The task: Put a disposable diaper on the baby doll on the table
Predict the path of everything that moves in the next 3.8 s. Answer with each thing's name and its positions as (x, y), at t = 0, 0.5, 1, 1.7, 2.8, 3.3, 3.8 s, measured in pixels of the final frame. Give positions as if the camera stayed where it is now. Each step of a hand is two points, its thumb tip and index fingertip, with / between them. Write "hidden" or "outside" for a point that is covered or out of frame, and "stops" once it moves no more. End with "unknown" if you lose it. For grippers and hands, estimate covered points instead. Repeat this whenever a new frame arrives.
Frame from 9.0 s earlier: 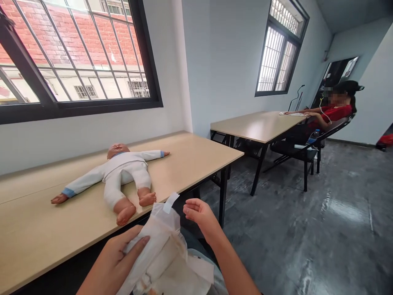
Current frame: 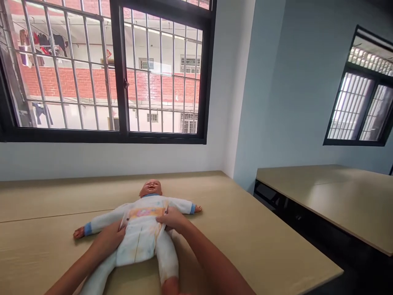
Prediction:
white printed disposable diaper: (140, 236) (138, 241) (137, 244) (134, 248) (133, 246) stops
right hand: (152, 219)/(156, 219) (163, 214)/(168, 218) (173, 229)/(176, 228) (171, 223)/(177, 221) (159, 221)/(158, 219) (165, 219)/(160, 217) (141, 229)/(134, 227)

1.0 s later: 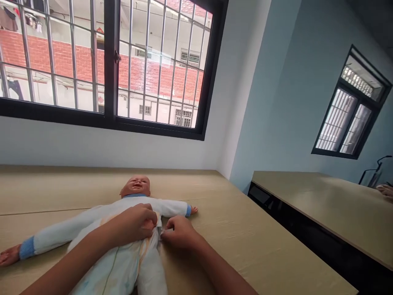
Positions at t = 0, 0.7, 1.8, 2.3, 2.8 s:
white printed disposable diaper: (114, 261) (109, 268) (107, 265) (110, 260) (107, 262)
left hand: (148, 230)/(155, 229) (149, 233)/(153, 240) (151, 238)/(157, 221) (107, 201)/(105, 204) (83, 228)/(82, 235)
right hand: (164, 237)/(167, 236) (162, 230)/(169, 227) (148, 229)/(145, 225) (155, 226)/(148, 223) (120, 243)/(110, 239)

